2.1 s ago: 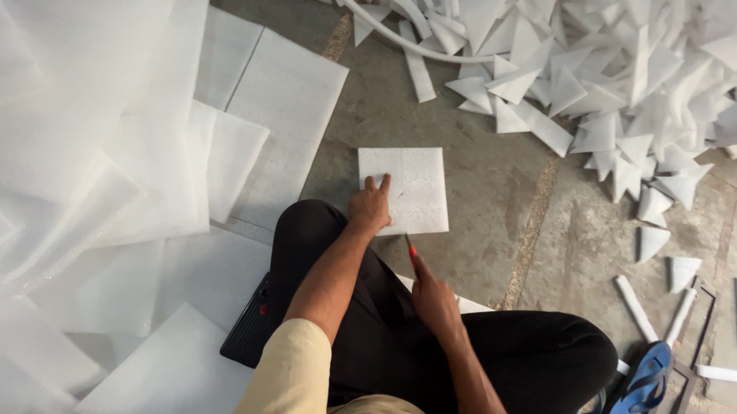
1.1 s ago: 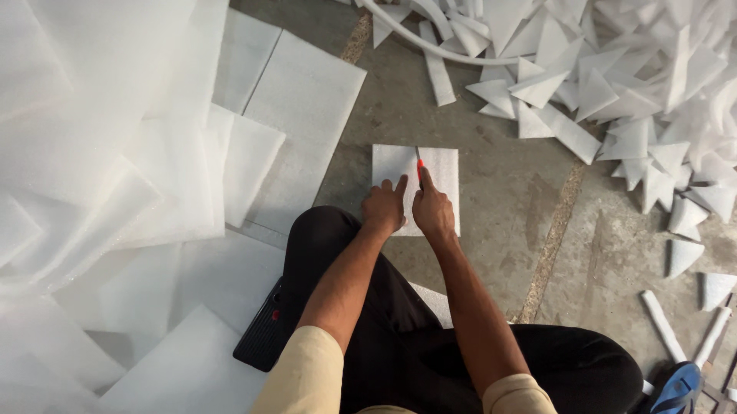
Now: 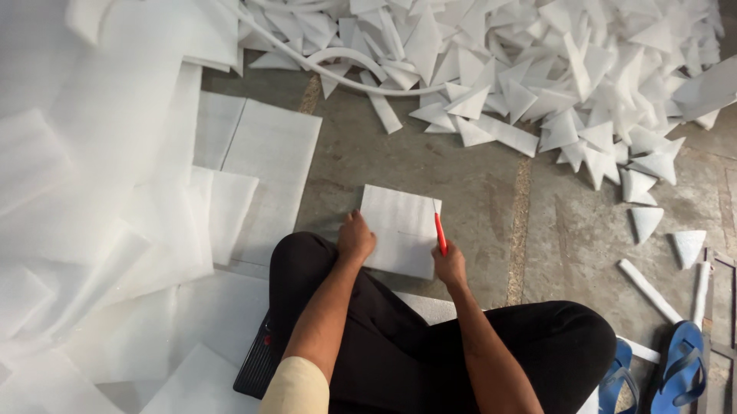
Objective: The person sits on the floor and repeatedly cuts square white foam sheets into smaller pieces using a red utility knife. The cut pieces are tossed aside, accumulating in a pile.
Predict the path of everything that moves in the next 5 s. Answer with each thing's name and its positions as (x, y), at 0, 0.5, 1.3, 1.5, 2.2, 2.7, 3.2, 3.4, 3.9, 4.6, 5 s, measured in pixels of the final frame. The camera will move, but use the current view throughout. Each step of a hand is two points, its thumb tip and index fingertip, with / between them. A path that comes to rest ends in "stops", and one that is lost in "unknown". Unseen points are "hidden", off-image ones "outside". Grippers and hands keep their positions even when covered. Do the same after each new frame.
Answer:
red utility knife: (440, 231) (426, 231) (410, 249) (420, 241) (458, 226) (433, 224) (500, 236) (484, 230) (462, 215) (445, 224) (449, 224)
white foam square: (398, 231) (403, 228) (397, 246) (404, 264) (371, 218) (422, 268) (422, 295) hidden hidden hidden hidden
white foam square: (230, 214) (230, 214) (230, 214) (230, 214) (230, 214) (230, 214) (230, 214) (230, 214) (230, 214) (342, 171) (379, 210)
left hand: (373, 233)/(360, 212) (408, 230)/(397, 221) (390, 232)/(388, 224) (405, 247)/(409, 240) (379, 218)/(372, 206) (423, 288)/(419, 232) (415, 306)/(437, 262) (429, 164)/(464, 104) (311, 184)/(295, 156) (333, 204)/(339, 187) (374, 239)/(365, 216)
right hand: (437, 247)/(441, 242) (416, 243)/(414, 235) (398, 264)/(406, 250) (408, 256)/(418, 235) (431, 242)/(443, 243) (436, 237)/(428, 244) (491, 242)/(471, 245) (479, 238)/(462, 243) (455, 223)/(446, 230) (436, 238)/(437, 235) (439, 239)/(443, 230)

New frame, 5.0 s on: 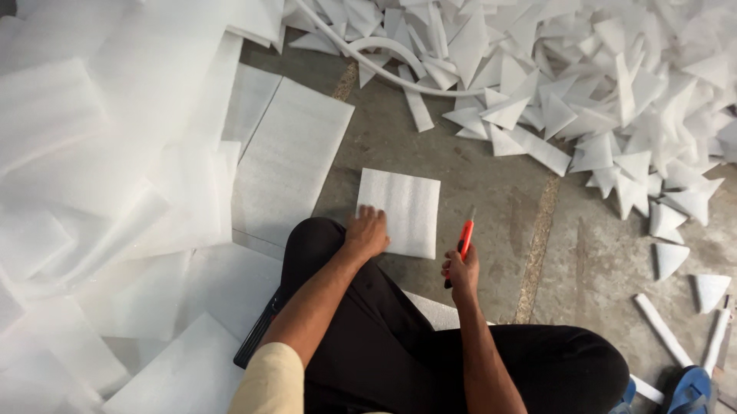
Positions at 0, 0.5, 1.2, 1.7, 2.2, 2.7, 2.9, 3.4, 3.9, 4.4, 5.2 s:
red utility knife: (465, 238) (411, 233) (394, 182) (414, 281) (415, 251) (399, 172) (399, 178) (415, 297) (405, 200) (406, 216) (411, 224)
left hand: (388, 241)/(381, 217) (374, 237)/(383, 201) (378, 227)/(384, 201) (375, 236)/(385, 202) (384, 236)/(382, 199) (389, 241)/(384, 196) (389, 241)/(384, 197) (390, 241)/(384, 197) (392, 241)/(385, 197) (394, 239)/(385, 195) (393, 231)/(387, 196)
right hand: (453, 251)/(457, 244) (413, 254)/(422, 228) (396, 203)/(398, 178) (421, 309)/(418, 279) (421, 275)/(424, 250) (401, 190)/(403, 167) (403, 196)/(404, 175) (422, 318)/(420, 288) (408, 222)/(412, 198) (410, 235)/(411, 216) (412, 249)/(418, 223)

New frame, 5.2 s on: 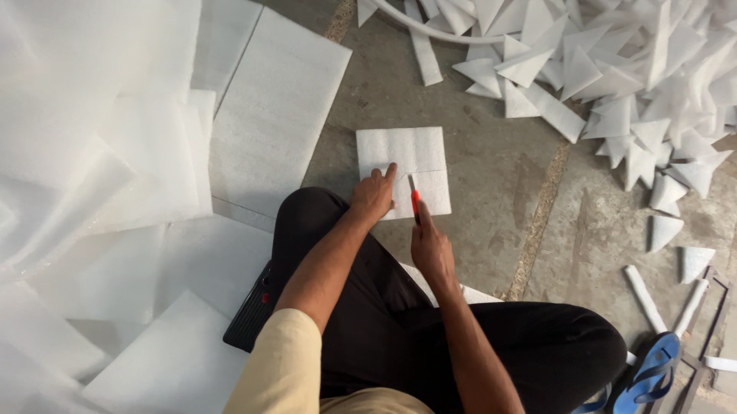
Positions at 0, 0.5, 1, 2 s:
red utility knife: (416, 201) (406, 154) (415, 225) (466, 212)
white foam square: (403, 173) (403, 176) (404, 174) (427, 215)
left hand: (394, 205)/(390, 166) (392, 209)/(392, 161) (394, 206)/(391, 160) (420, 204)/(411, 185)
right hand: (416, 228)/(424, 200) (409, 177)/(413, 151) (421, 251)/(421, 227) (452, 222)/(446, 227)

